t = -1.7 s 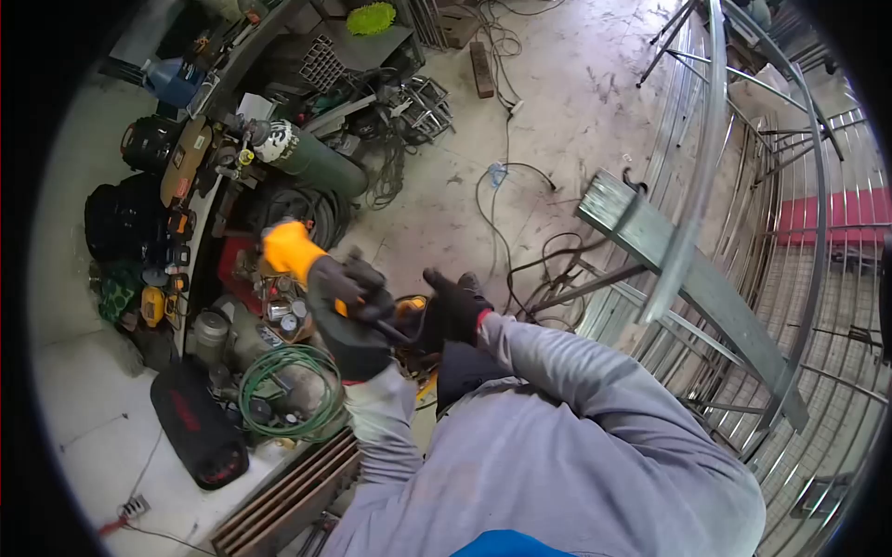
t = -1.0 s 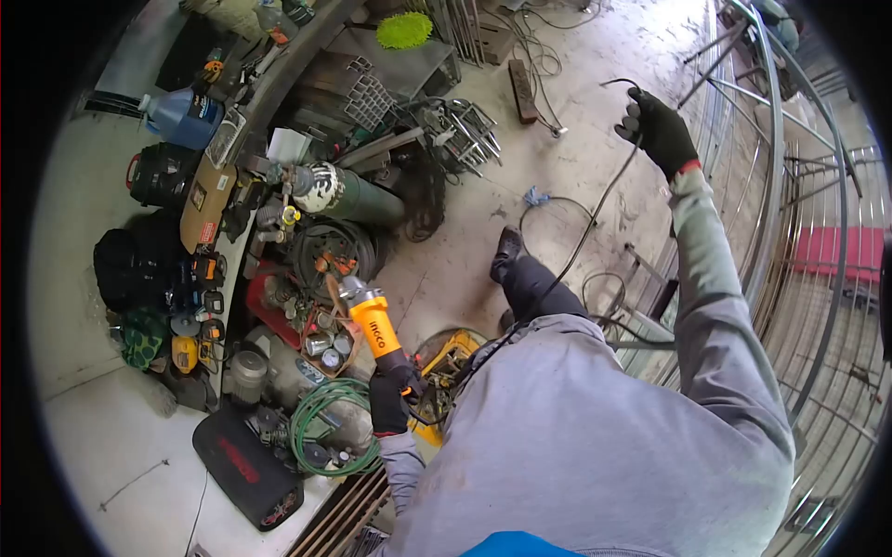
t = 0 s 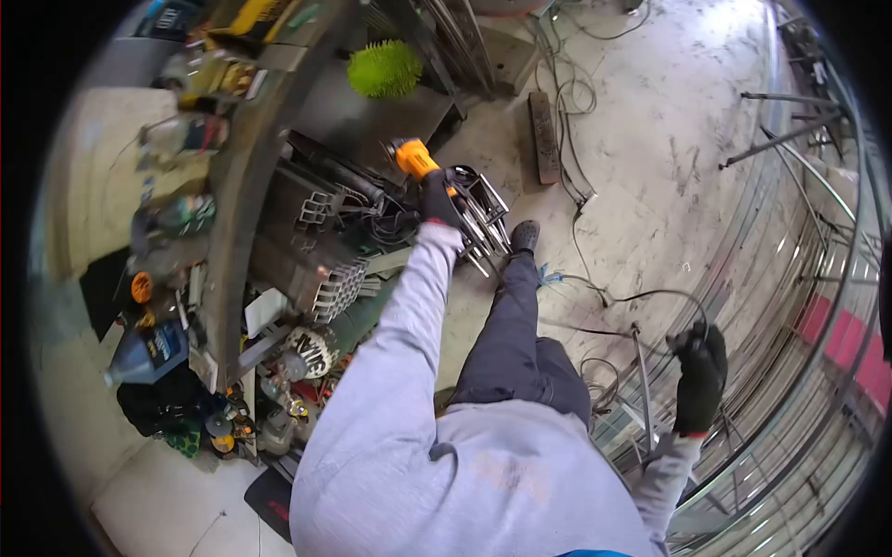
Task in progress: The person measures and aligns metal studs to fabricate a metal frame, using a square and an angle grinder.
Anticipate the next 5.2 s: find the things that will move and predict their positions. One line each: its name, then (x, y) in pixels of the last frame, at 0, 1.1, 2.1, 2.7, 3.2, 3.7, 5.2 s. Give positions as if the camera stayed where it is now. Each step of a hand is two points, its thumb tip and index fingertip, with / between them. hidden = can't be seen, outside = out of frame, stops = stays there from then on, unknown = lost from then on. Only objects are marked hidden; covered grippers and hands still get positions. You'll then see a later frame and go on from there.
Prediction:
orange angle grinder with cord: (415, 162) (372, 125) stops
black welder power cable: (564, 277) (564, 277) (564, 277) (564, 277) (572, 279) (586, 260) (582, 233)
left hand: (436, 169)/(444, 176) (502, 148)/(499, 145) (586, 212)/(582, 211) (508, 193)/(505, 190) (586, 243)/(587, 239) (584, 246)/(581, 239) (587, 220)/(583, 225)
right hand: (699, 347)/(694, 325) (564, 225)/(562, 217) (585, 197)/(581, 195) (597, 221)/(592, 224) (588, 272)/(584, 276) (598, 248)/(601, 256) (591, 203)/(586, 206)

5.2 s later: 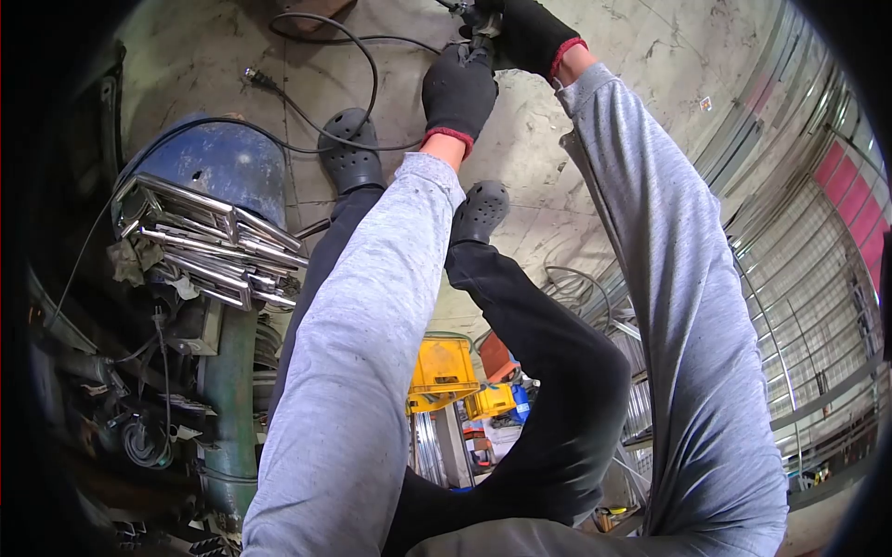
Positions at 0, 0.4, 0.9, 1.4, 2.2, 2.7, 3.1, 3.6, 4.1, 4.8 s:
black welder power cable: (481, 56) (447, 96) (415, 139) stops
white power strip: (486, 21) (480, 11) (508, 12) stops
long galvanized metal stud: hidden hidden hidden hidden (806, 435) (806, 435) (806, 435) (806, 435) (810, 458) (817, 471)
left hand: (484, 50)/(477, 62) (495, 46)/(496, 55) (391, 62)/(386, 51) (267, 184)/(262, 170) unknown
right hand: (481, 0)/(469, 13) (482, 23)/(483, 23) (520, 106)/(513, 85) (592, 281)/(579, 259) (628, 540)/(631, 522) (553, 549)/(562, 522) (433, 461)/(430, 456) (398, 500)/(392, 491) (440, 488)/(436, 478) (484, 477)/(487, 469)

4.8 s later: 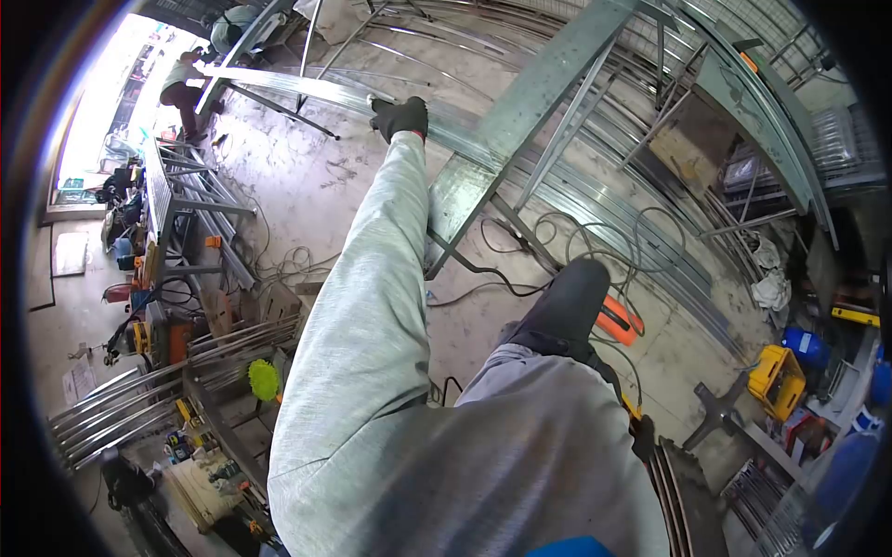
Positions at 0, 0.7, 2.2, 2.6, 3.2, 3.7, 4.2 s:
left hand: (414, 106)/(367, 101) (403, 106)/(365, 103) outside outside (573, 33)/(561, 35) (569, 30)/(560, 27) (573, 25)/(561, 32)
right hand: (636, 424)/(642, 415) (718, 280)/(717, 274) (649, 31)/(650, 16) outside outside outside (750, 81)/(753, 72)

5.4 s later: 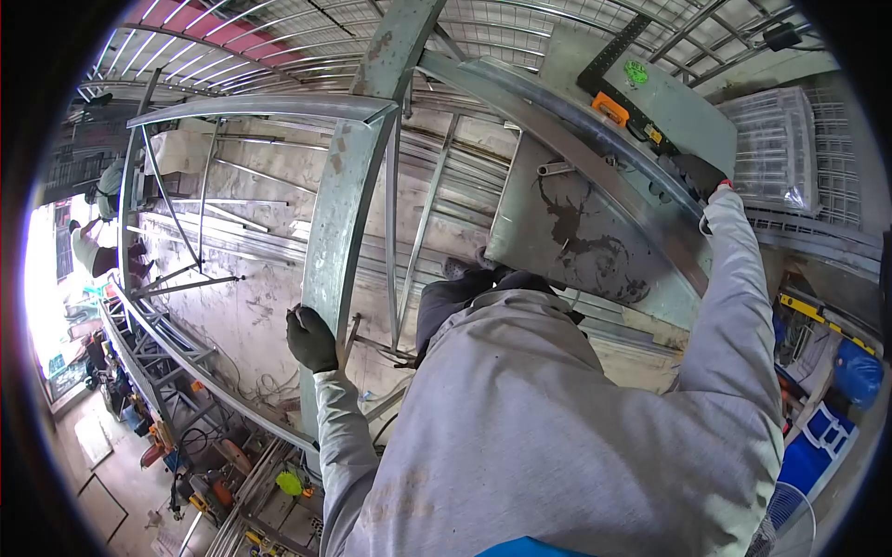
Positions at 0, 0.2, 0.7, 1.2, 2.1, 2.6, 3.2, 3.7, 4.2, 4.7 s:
shorter mitered metal stud: (599, 132) (594, 127) (624, 118) (389, 235) (329, 370) (300, 308) (322, 288) (304, 237) (323, 255) (329, 279)
left hand: (301, 309)/(302, 307) (301, 310)/(302, 308) (298, 311)/(297, 307) (405, 277)/(393, 258) (339, 381)/(312, 374) (319, 372)/(296, 368) (320, 373)/(298, 367) (323, 368)/(298, 359) (321, 366)/(299, 362) (327, 372)/(300, 364)
right hand: (666, 155)/(662, 159) (666, 149)/(660, 149) (680, 143)/(661, 164) (566, 195)/(563, 216) (343, 299)/(313, 299) (291, 237)/(269, 212) (337, 76)/(337, 56) outside (375, 49)/(381, 27) (371, 34)/(374, 17)

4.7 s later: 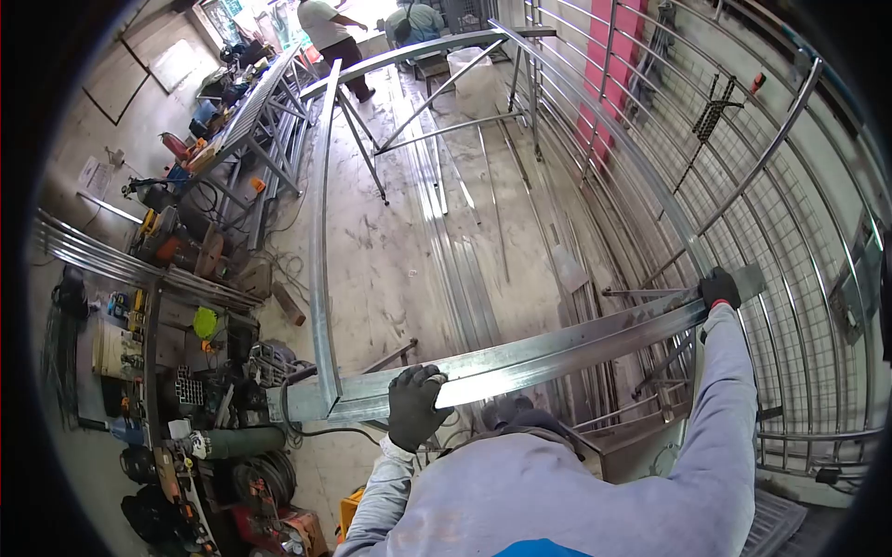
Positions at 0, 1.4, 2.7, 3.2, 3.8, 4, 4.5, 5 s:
long galvanized metal stud: (318, 237) (318, 237) (318, 237) (318, 237) (327, 276) (320, 246) (313, 231) (326, 296)
shorter mitered metal stud: (537, 369) (564, 358) (544, 363) (442, 392) (471, 378) (484, 379) (483, 380) (467, 378)
left hand: (450, 408)/(444, 379) (475, 395)/(476, 362) (480, 398)/(469, 358) (341, 419)/(329, 409) (354, 361)/(328, 350) (354, 368)/(324, 347) (343, 367)/(320, 346) (294, 382)/(290, 369)
right hand: (706, 284)/(716, 276) (709, 293)/(741, 302) (710, 289)/(728, 295) (582, 379)/(572, 342) (581, 374)/(566, 344) (587, 378)/(568, 348) (585, 378)/(566, 348) (593, 373)/(573, 338)

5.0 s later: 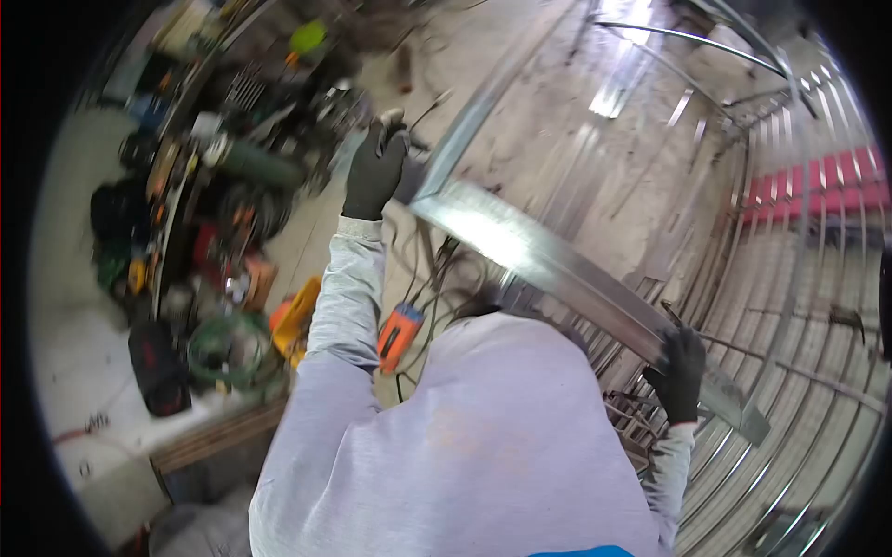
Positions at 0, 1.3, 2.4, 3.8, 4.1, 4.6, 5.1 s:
shorter mitered metal stud: (557, 272) (543, 272) (553, 271) (566, 288) (608, 314) (606, 310) (545, 268)
left hand: (400, 135)/(404, 120) (438, 215)/(401, 201) (418, 188)/(416, 193) (417, 191)/(416, 187) (408, 182)/(414, 181) (413, 187)/(417, 183) (390, 189)/(415, 185)
right hand: (651, 371)/(669, 333) (669, 372)/(680, 340) (665, 368)/(680, 342) (658, 372)/(687, 346) (659, 371)/(688, 351) (657, 369)/(685, 350) (648, 334)/(671, 304)

